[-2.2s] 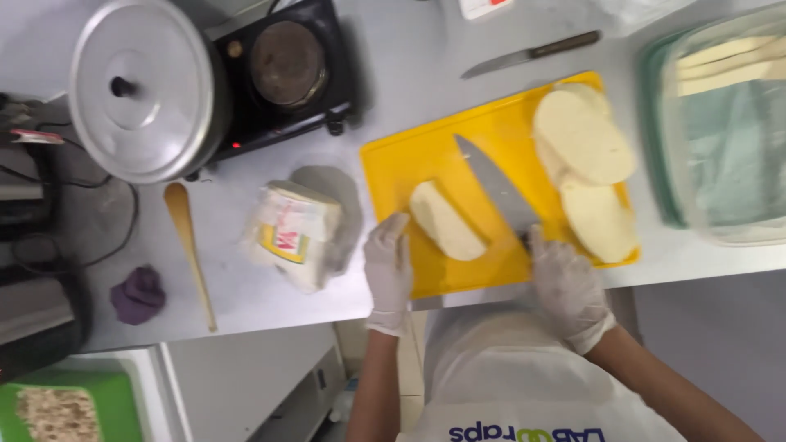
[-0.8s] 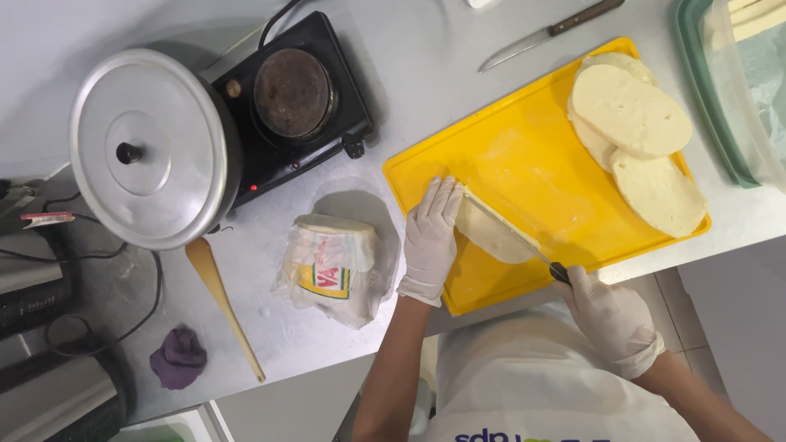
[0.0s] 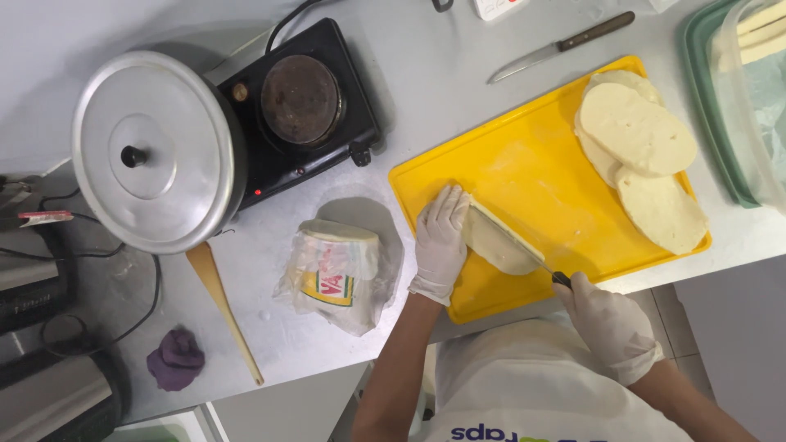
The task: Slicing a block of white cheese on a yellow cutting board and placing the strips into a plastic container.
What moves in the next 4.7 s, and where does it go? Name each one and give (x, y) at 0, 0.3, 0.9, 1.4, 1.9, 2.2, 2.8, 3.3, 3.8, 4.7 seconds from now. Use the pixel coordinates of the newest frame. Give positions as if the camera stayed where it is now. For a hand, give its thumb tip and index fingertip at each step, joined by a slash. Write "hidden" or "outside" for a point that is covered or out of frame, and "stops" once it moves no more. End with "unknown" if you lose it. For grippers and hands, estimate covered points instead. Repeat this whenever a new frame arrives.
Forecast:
large black-handled chef's knife: (526, 249) (525, 241) (560, 217) (559, 225) (566, 246) (569, 252) (564, 262) (564, 268) stops
thin white cheese strip: (506, 227) (506, 227) (524, 212) (539, 199) (545, 226) (548, 239) (531, 253) (526, 255) (516, 258) (527, 259)
left hand: (457, 219)/(465, 195) (480, 241)/(481, 212) (521, 255)/(484, 219) (486, 244)/(462, 215) (498, 228)/(502, 213) (520, 250)/(520, 220) (549, 276)/(549, 242) (532, 278)/(553, 259) (569, 283)/(589, 260) (528, 267)/(542, 252)
right hand: (558, 293)/(583, 300) (555, 288)/(579, 293) (591, 267)/(591, 279) (596, 269)/(615, 253) (611, 275)/(627, 258) (623, 276)/(636, 259) (630, 281)/(638, 265) (626, 288)/(635, 268) (622, 291)/(628, 270) (627, 292)/(635, 273)

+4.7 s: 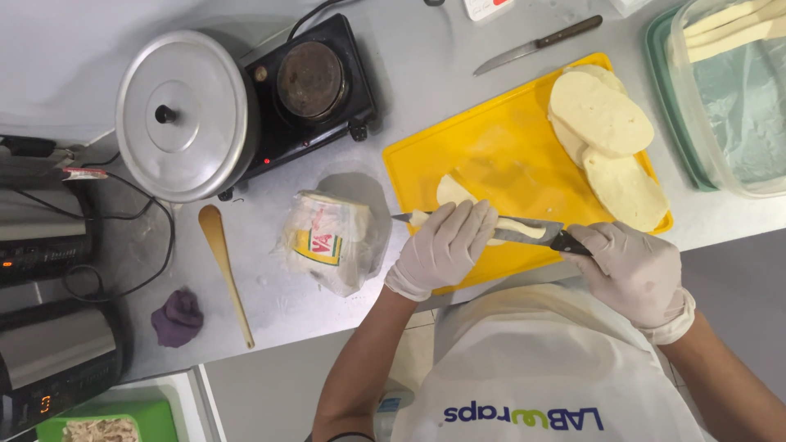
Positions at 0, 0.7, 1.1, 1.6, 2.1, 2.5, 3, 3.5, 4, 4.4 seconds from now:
large black-handled chef's knife: (508, 232) (509, 223) (505, 215) (510, 211) (513, 211) (513, 221) (516, 241) (523, 249) (525, 255) (527, 254)
thin white cheese strip: (481, 222) (484, 215) (486, 210) (492, 205) (492, 202) (488, 208) (497, 230) (505, 235) (512, 239) (478, 177)
left hand: (478, 225)/(487, 207) (456, 215)/(446, 192) (452, 209)/(449, 201) (450, 217)/(455, 201) (476, 221)/(455, 190) (458, 212)/(441, 195) (505, 246)/(504, 219) (512, 244)/(512, 222) (520, 242)/(523, 229) (488, 186)/(496, 180)
right hand: (568, 254)/(573, 234) (570, 245)/(577, 224) (574, 244)/(575, 221) (578, 236)/(583, 217) (576, 237)/(582, 218) (576, 247)/(580, 234) (578, 259)/(581, 237) (581, 267)/(579, 243) (583, 267)/(575, 244) (597, 265)/(590, 246)

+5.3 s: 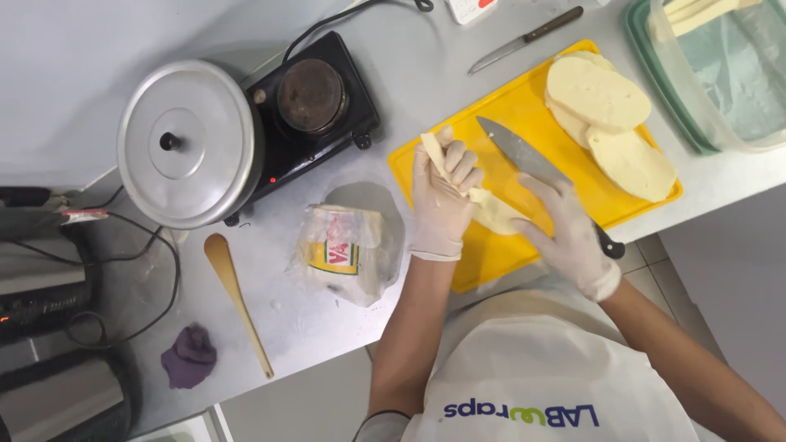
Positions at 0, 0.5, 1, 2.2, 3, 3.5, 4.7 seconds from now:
thin white cheese strip: (442, 168) (479, 172) (594, 131) (703, 70) (673, 78) (675, 67) (692, 51)
left hand: (423, 145)/(448, 135) (452, 150)/(482, 141) (585, 128)/(582, 118) (678, 84)/(675, 76) (642, 86)/(649, 69) (644, 80)/(655, 68) (703, 74)/(674, 60)
right hand: (518, 218)/(527, 179) (510, 203)/(509, 187) (635, 156)/(617, 157) (735, 60)/(722, 53) (713, 51)/(713, 58) (710, 48)/(708, 51) (745, 43)/(726, 39)

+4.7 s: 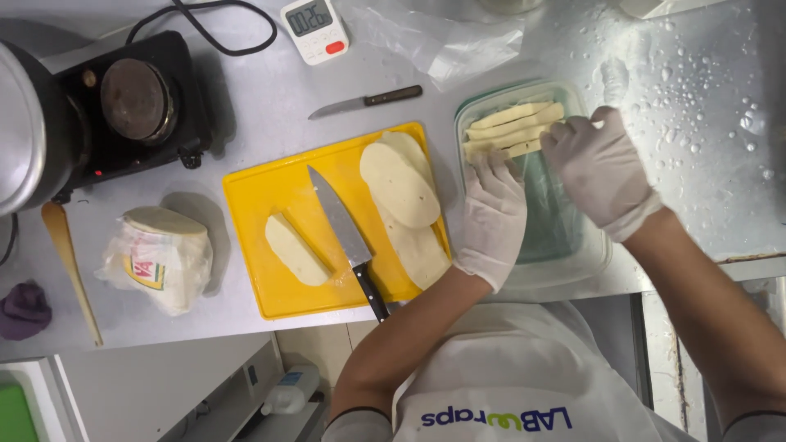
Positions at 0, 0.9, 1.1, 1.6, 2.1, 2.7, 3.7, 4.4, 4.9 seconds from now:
large black-handled chef's knife: (350, 241) (350, 241) (350, 241) (350, 241) (350, 257) (340, 263) (345, 263) (352, 259) (379, 246)
left hand: (517, 178)/(497, 155) (292, 291)/(328, 198) (250, 301)/(295, 217) (211, 265)/(243, 219) (254, 238)/(254, 212) (284, 234)/(288, 207) (291, 230)/(295, 207) (348, 278)/(318, 235) (350, 274)/(318, 233)
right hand: (566, 155)/(553, 144) (381, 293)/(368, 275) (353, 298)/(347, 297) (337, 284)/(327, 262) (371, 307)/(385, 298) (363, 308)/(379, 309) (365, 303)/(385, 313) (370, 300)/(393, 309) (392, 292)/(400, 291)

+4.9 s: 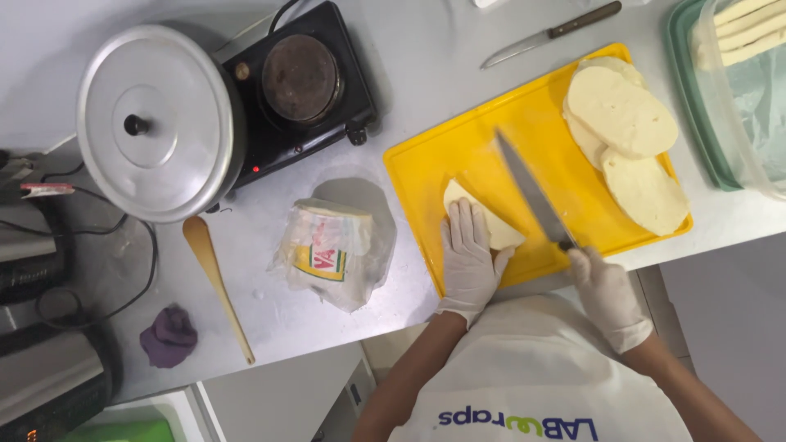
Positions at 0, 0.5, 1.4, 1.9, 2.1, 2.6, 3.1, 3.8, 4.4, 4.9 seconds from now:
large black-handled chef's knife: (543, 210) (557, 208) (544, 240) (565, 238) (575, 235) (595, 243) (554, 250) (527, 229) (537, 210) (545, 201)
thin white cheese strip: hidden (530, 180) (515, 235) (535, 229) (540, 231) (544, 237) (507, 243) (483, 223) (507, 206) (517, 194)
left hand: (513, 248)/(472, 208) (479, 232)/(445, 196) (487, 257)/(473, 218) (524, 256)/(530, 238) (571, 253)/(563, 223) (588, 248)/(604, 231) (573, 253)/(588, 237) (506, 241)/(518, 229) (462, 226)/(473, 221) (479, 223)/(484, 209)
right hand: (570, 257)/(571, 258) (597, 247)/(617, 231) (603, 260)/(609, 243) (632, 251)/(643, 236) (659, 236)/(656, 217) (673, 236)/(678, 218) (633, 246)/(633, 226) (611, 236)/(607, 215) (618, 229)/(618, 208) (616, 219)/(625, 201)

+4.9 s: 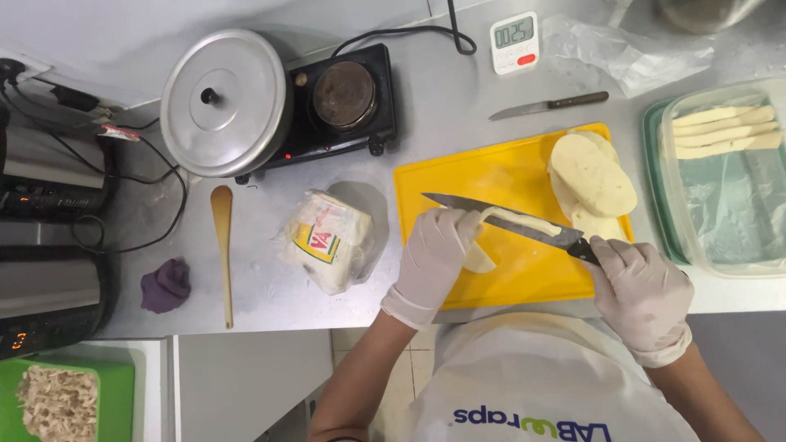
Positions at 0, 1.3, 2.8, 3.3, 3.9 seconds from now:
large black-handled chef's knife: (531, 228) (530, 267) (530, 272) (561, 245) (529, 233)
thin white cheese strip: (508, 216) (518, 252) (494, 232) (413, 202) (486, 209)
left hand: (471, 227)/(476, 213) (519, 268)/(518, 244) (503, 234)/(505, 228) (395, 184)/(415, 175) (456, 179)/(491, 178)
right hand: (589, 260)/(595, 241) (601, 291)/(599, 271) (596, 294)/(592, 271) (608, 294)/(610, 279) (526, 261)/(539, 216)

